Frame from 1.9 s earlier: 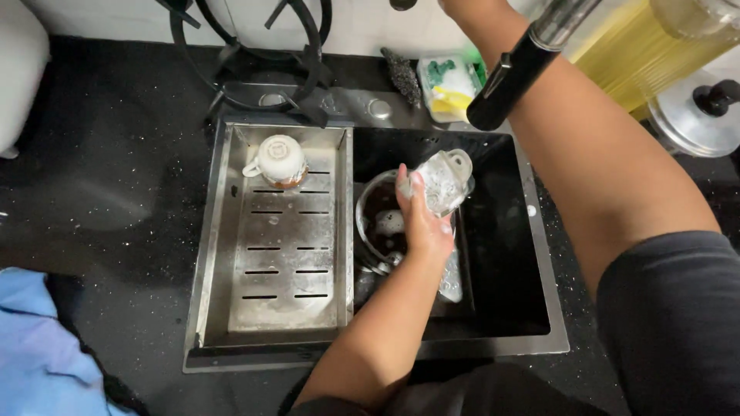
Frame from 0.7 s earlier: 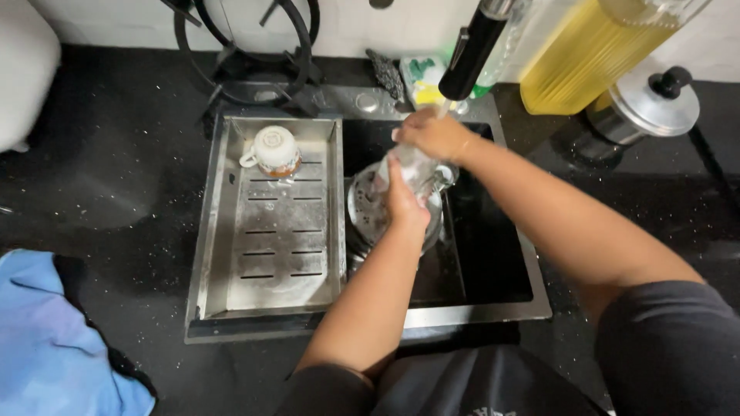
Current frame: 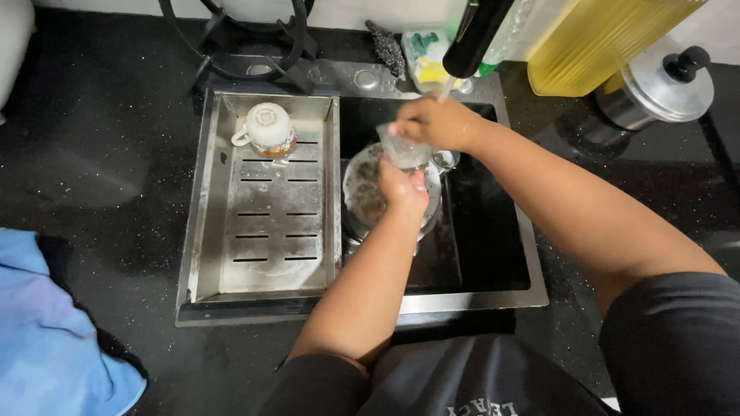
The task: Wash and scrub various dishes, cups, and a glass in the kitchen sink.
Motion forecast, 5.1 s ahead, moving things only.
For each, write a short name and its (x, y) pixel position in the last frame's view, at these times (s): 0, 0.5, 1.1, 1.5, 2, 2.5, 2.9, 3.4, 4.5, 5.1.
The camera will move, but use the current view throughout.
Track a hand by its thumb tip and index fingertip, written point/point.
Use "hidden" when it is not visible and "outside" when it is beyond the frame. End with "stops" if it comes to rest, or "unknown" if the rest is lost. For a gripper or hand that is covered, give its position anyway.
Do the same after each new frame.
clear glass mug with handle: (406, 147) (415, 147) (419, 152) (409, 135) (415, 116) (415, 144) (415, 140) (417, 143) (416, 137) (428, 131)
left hand: (381, 151)/(394, 138) (380, 140)/(394, 134) (384, 141)/(390, 134) (374, 151)/(378, 129) (384, 149)/(400, 137) (385, 133)/(411, 130) (386, 133)/(398, 124) (394, 140)/(385, 121) (398, 135)/(398, 129) (374, 132)/(395, 130)
right hand: (392, 134)/(407, 133) (425, 148)/(409, 152) (425, 145)/(411, 144) (420, 96)/(413, 108) (430, 68)/(429, 94) (408, 154)/(411, 140) (410, 122)/(419, 130) (411, 124)/(402, 135) (420, 95)/(427, 111) (409, 152)/(451, 105)

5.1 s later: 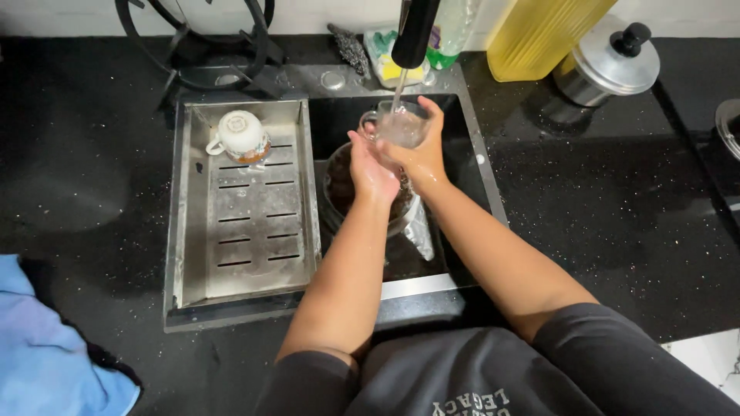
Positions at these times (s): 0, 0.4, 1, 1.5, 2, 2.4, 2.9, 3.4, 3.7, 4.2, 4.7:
clear glass mug with handle: (398, 126) (411, 170) (393, 130) (399, 124) (357, 120) (238, 178) (229, 172) (219, 166) (214, 163) stops
small clear drinking glass: (421, 148) (421, 148) (421, 148) (421, 148) (421, 148) (421, 148) (421, 148) (421, 148) (421, 148) (426, 135) (421, 130)
left hand: (348, 131)/(369, 127) (364, 133)/(379, 125) (371, 128)/(385, 109) (413, 129)/(383, 121) (375, 147)/(354, 111) (248, 184)/(245, 147) (330, 33)/outside (343, 64)/(338, 52) (405, 146)/(404, 140) (420, 149)/(421, 150) (414, 131)/(412, 123)
right hand: (381, 147)/(419, 99) (419, 187)/(402, 132) (387, 141)/(408, 110) (428, 126)/(413, 131) (394, 172)/(381, 164) (382, 189)/(369, 180) (376, 211)/(366, 194) (376, 220)/(369, 207) (378, 228)/(372, 221) (378, 231)/(376, 219) (412, 158)/(456, 107)

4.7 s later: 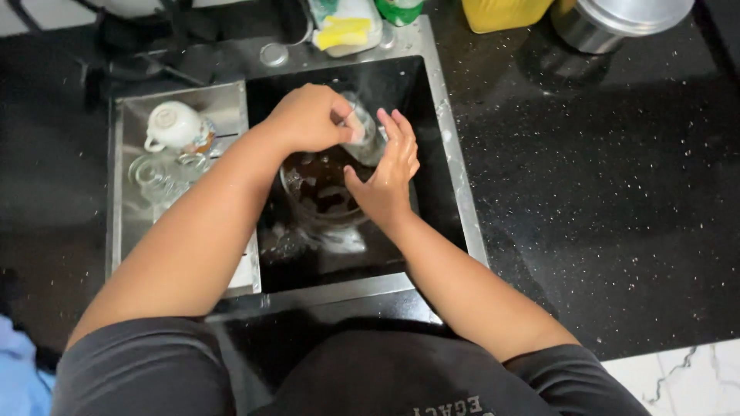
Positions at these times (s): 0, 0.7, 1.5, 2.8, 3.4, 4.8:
small clear drinking glass: (363, 131) (333, 170) (348, 156) (366, 168) (366, 168) (336, 148)
yellow sponge: (342, 32) (342, 32) (342, 32) outside outside (341, 171)
left hand: (353, 134)/(352, 124) (312, 163)/(311, 148) (309, 136)/(334, 144) (321, 153)/(329, 157) (321, 151)/(331, 156) (304, 142)/(299, 142)
right hand: (349, 168)/(382, 112) (322, 204)/(329, 146) (347, 139)/(341, 123) outside outside (359, 182)/(343, 167)

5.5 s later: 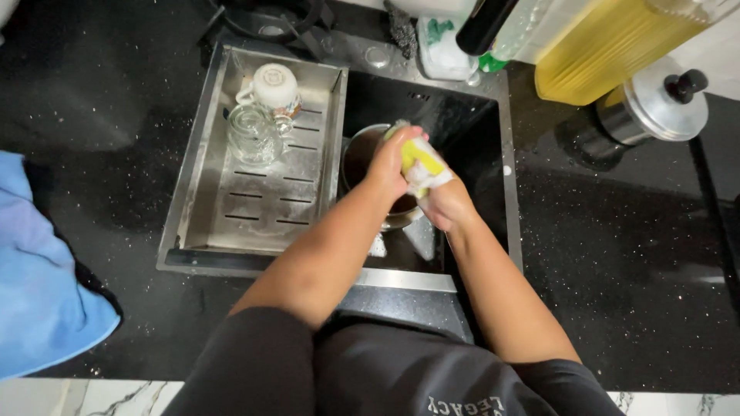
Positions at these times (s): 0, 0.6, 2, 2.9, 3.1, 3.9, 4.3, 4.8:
small clear drinking glass: (410, 153) (407, 148) (414, 146) (435, 157) (422, 163) (423, 157) (422, 154) (398, 139)
yellow sponge: (423, 164) (418, 159) (428, 150) (441, 159) (429, 164) (436, 159) (424, 159) (477, 147)
left hand: (415, 130)/(415, 130) (407, 124)/(407, 118) (411, 129)/(417, 120) (425, 131)/(434, 137) (416, 136)/(420, 136) (421, 139)/(420, 127) (424, 136)/(429, 138) (387, 113)/(389, 114)
right hand: (421, 157)/(410, 144) (421, 156)/(405, 137) (429, 164)/(417, 143) (424, 171)/(436, 151) (414, 192)/(415, 156) (428, 184)/(421, 150) (419, 184)/(412, 161) (485, 152)/(484, 142)

